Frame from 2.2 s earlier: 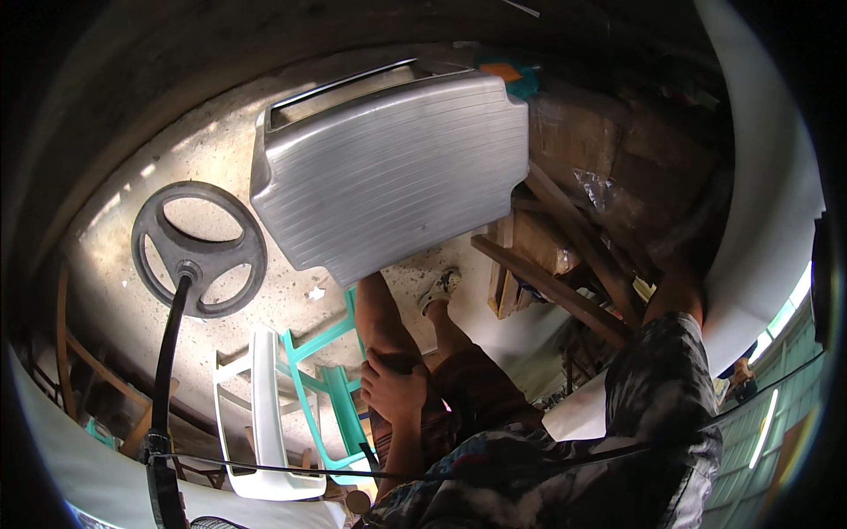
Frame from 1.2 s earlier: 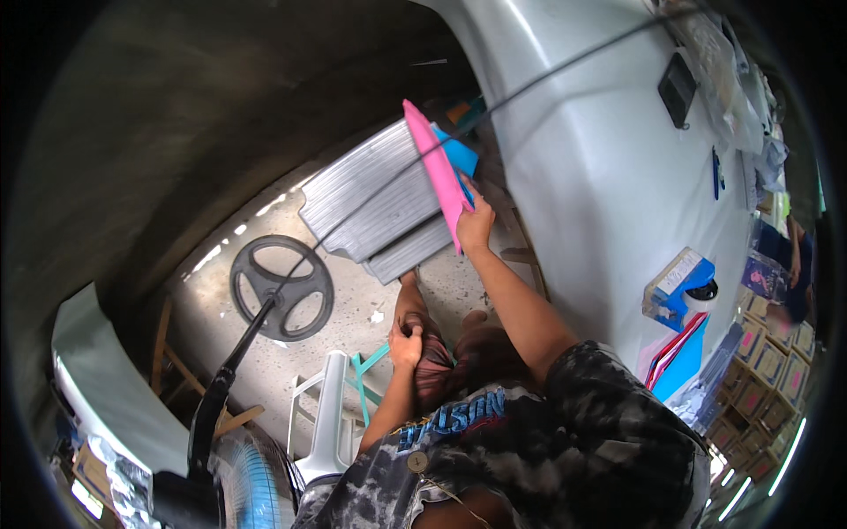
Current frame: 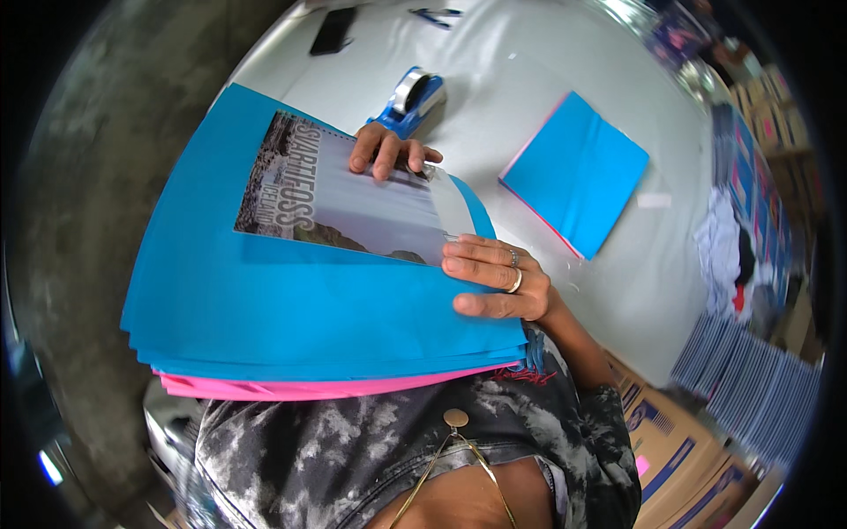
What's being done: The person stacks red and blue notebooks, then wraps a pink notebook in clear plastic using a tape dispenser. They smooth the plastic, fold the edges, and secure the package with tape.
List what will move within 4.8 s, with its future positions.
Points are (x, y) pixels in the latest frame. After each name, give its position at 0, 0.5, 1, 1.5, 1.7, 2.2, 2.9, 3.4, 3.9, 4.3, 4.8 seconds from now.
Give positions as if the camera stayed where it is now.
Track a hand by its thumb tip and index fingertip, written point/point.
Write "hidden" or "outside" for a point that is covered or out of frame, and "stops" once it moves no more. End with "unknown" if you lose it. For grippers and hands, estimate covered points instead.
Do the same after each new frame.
stack of pink and blue notebook covers: (324, 264) (566, 168) (602, 150) (560, 175) (559, 176) (563, 184) (613, 203) (611, 208) (604, 209) (630, 201) (656, 220)
stack of red and blue notebook covers: (576, 175) (576, 175) (576, 175) hidden hidden hidden (639, 170) (625, 185) (615, 184) (642, 169) (660, 187)
left hand: (355, 177)/(353, 173) (508, 159)/(524, 147) (582, 124)/(578, 127) (534, 170)/(503, 127) (538, 167)/(504, 139) (557, 165)/(551, 164) (583, 214)/(588, 202) (582, 198)/(586, 185) (573, 184)/(578, 171) (591, 177)/(593, 124) (662, 208)/(701, 151)
right hand: (467, 306)/(450, 305) (581, 300)/(573, 266) (614, 216)/(618, 210) (569, 209)/(601, 219) (567, 206)/(600, 220) (576, 208)/(584, 213) (615, 261)/(634, 250) (625, 247)/(646, 238) (637, 238)/(658, 229) (689, 222)/(712, 229) (691, 219)/(701, 240)

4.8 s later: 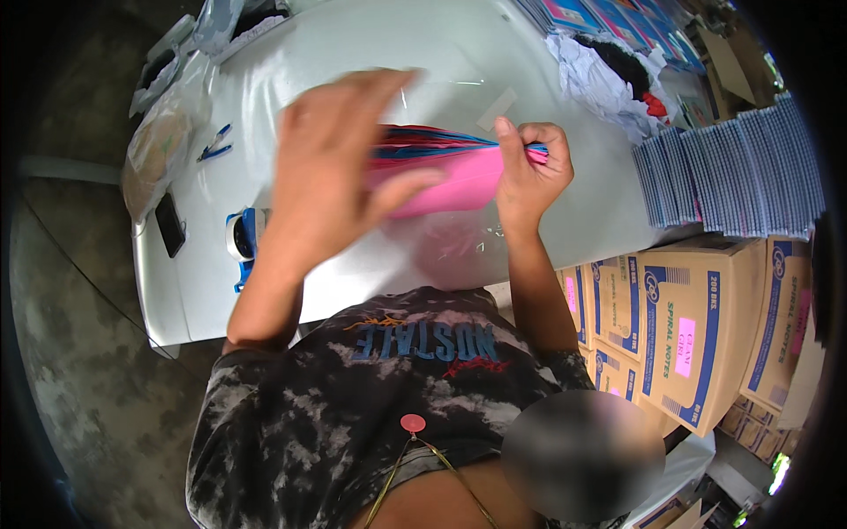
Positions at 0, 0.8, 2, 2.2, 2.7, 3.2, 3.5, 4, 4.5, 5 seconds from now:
stack of pink and blue notebook covers: (443, 179) (421, 175) (402, 168) stops
clear plastic wrapping sheet: (430, 185) (430, 185) (430, 185) (430, 185) (430, 185) (430, 185) (430, 185) (430, 185) (430, 185) (411, 172)
left hand: (429, 172)/(404, 78) (350, 175)/(346, 163) (378, 182)/(360, 182) (376, 180)/(346, 182) (366, 164)/(335, 155) (411, 171)/(395, 142) unknown
right hand: (492, 123)/(524, 127) (476, 151)/(479, 132) (435, 163)/(455, 156) (438, 164)/(466, 156) (444, 164)/(467, 143) (432, 179)/(434, 152) (412, 164)/(410, 140) (420, 110)/(430, 87) (523, 128)/(542, 116) (499, 149)/(516, 139)

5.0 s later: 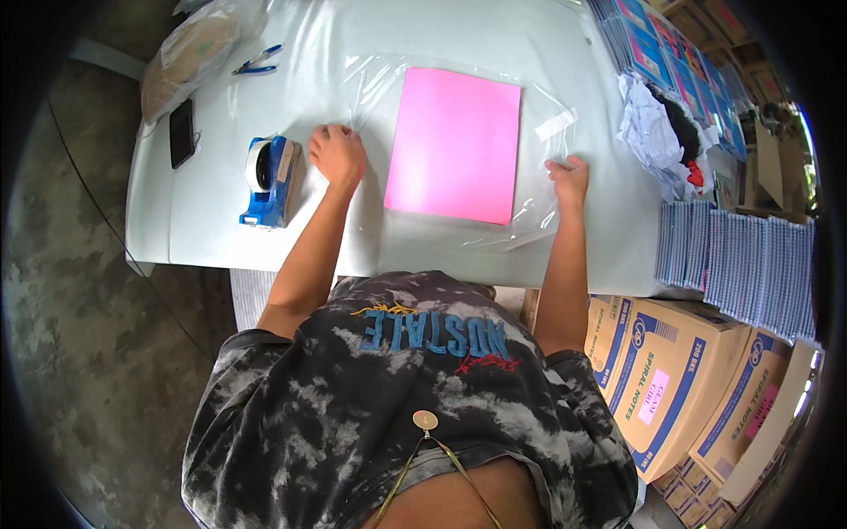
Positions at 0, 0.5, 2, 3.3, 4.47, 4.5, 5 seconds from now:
left hand: (353, 133)/(334, 127) (376, 154)/(374, 158) (461, 175)/(456, 136) (447, 141)/(444, 113) (477, 231)/(503, 213) (469, 242)/(497, 228) (476, 247)/(485, 243)
right hand: (547, 160)/(564, 157) (545, 166)/(547, 176) (462, 158)/(459, 166) (444, 155)/(446, 159) (455, 164)/(449, 171) (457, 165)/(450, 172) (460, 172)/(449, 174)

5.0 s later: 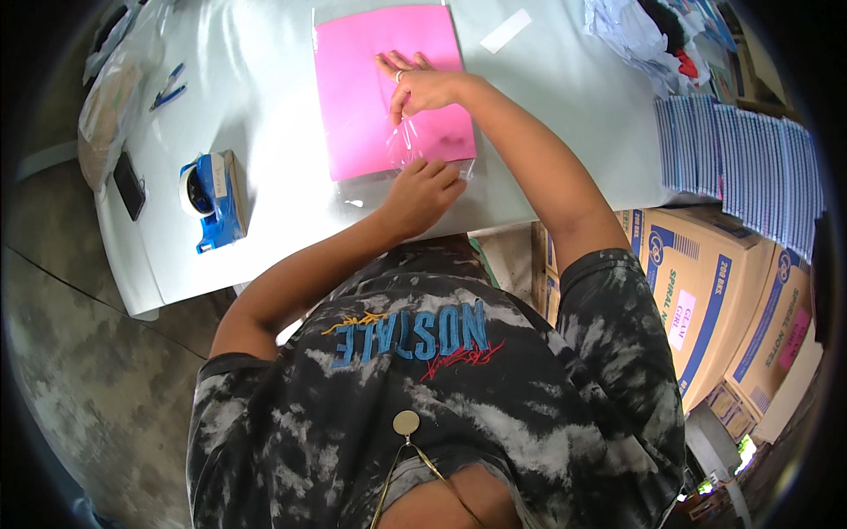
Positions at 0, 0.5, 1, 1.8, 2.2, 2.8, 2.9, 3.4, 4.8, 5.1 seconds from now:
left hand: (447, 195)/(455, 187) (465, 211)/(475, 205) (454, 234)/(450, 223) (379, 77)/(366, 47) (400, 80)/(381, 47) (397, 79)/(384, 48) (396, 80)/(383, 48) (395, 80)/(383, 50) (397, 77)/(377, 42) (415, 150)/(387, 109)
right hand: (409, 115)/(398, 121) (407, 118)/(394, 123) (403, 116)/(375, 101) (408, 88)/(393, 49) (397, 95)/(418, 64) (456, 61)/(455, 57) (447, 65)/(445, 63) (410, 84)/(415, 77) (397, 75)/(388, 42) (404, 89)/(378, 41)

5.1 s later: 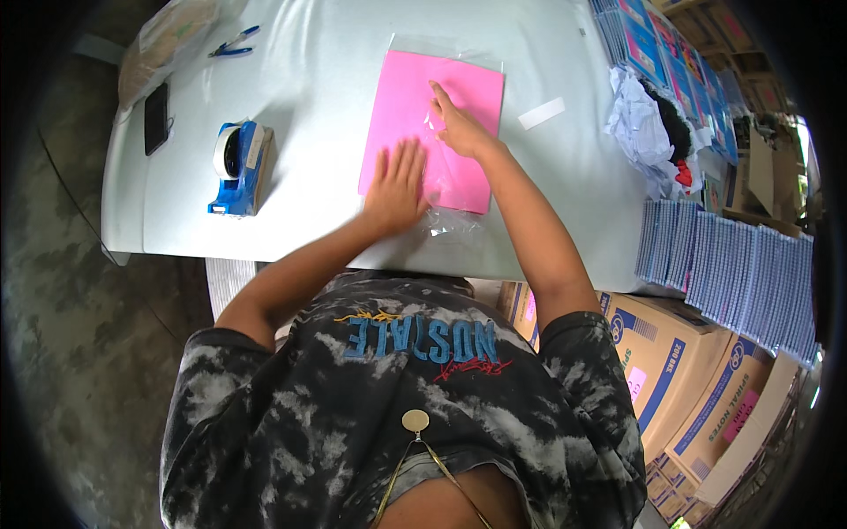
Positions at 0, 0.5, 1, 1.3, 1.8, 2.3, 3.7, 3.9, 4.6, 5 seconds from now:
blue tape dispenser: (241, 167) (241, 167) (241, 167) (250, 169) (262, 172) (262, 172) (263, 173) (268, 161) (277, 142) (277, 142)
left hand: (432, 191)/(421, 147) (385, 259)/(398, 238) (249, 195)/(236, 192) (258, 179)/(270, 188) (238, 240)/(243, 238) (406, 123)/(402, 145) (254, 190)/(258, 198) (273, 169)/(286, 177) (320, 321)/(330, 327) (388, 202)/(392, 221)
right hand: (439, 134)/(434, 84) (427, 153)/(426, 86) (429, 155)/(427, 79) (426, 156)/(424, 77) (423, 159)/(421, 82) (408, 163)/(412, 83) (306, 177)/(301, 192) (298, 174)/(275, 207) (289, 179)/(290, 180) (403, 64)/(403, 54)

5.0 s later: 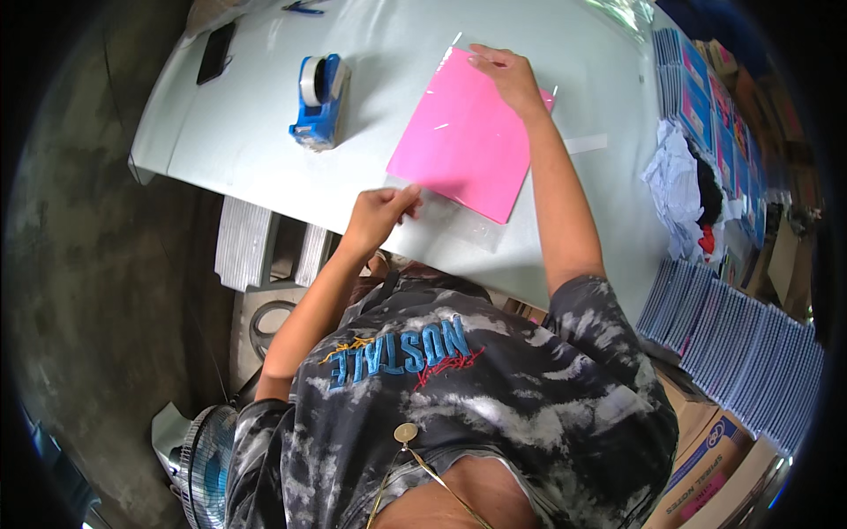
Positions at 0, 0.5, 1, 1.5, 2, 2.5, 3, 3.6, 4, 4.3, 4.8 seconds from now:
stack of pink and blue notebook covers: (470, 135) (459, 134) (458, 138) (466, 132) (481, 134) (483, 157) (491, 157) (492, 159) (493, 157) (490, 156) (489, 151)
clear plastic wrapping sheet: (467, 142) (456, 141) (455, 144) (463, 140) (478, 138) (479, 163) (488, 163) (492, 158) (493, 156) (490, 154) (489, 150)
left hand: (416, 189)/(415, 209) (430, 167)/(426, 188) (423, 192)/(392, 208) (375, 183)/(361, 176) (420, 158)/(401, 153) (465, 211)/(466, 198) (483, 225)/(496, 212) (455, 239)/(468, 215) (455, 213)/(451, 206) (451, 208)/(448, 199) (444, 199)/(435, 188)
right hand: (466, 62)/(468, 52) (464, 77)/(470, 60) (484, 65)/(517, 39) (452, 194)/(464, 168) (515, 193)/(520, 190) (494, 233)/(489, 231) (488, 239)/(482, 239) (503, 211)/(498, 211) (535, 242)/(546, 233) (538, 223)/(542, 220) (518, 211)/(534, 210)

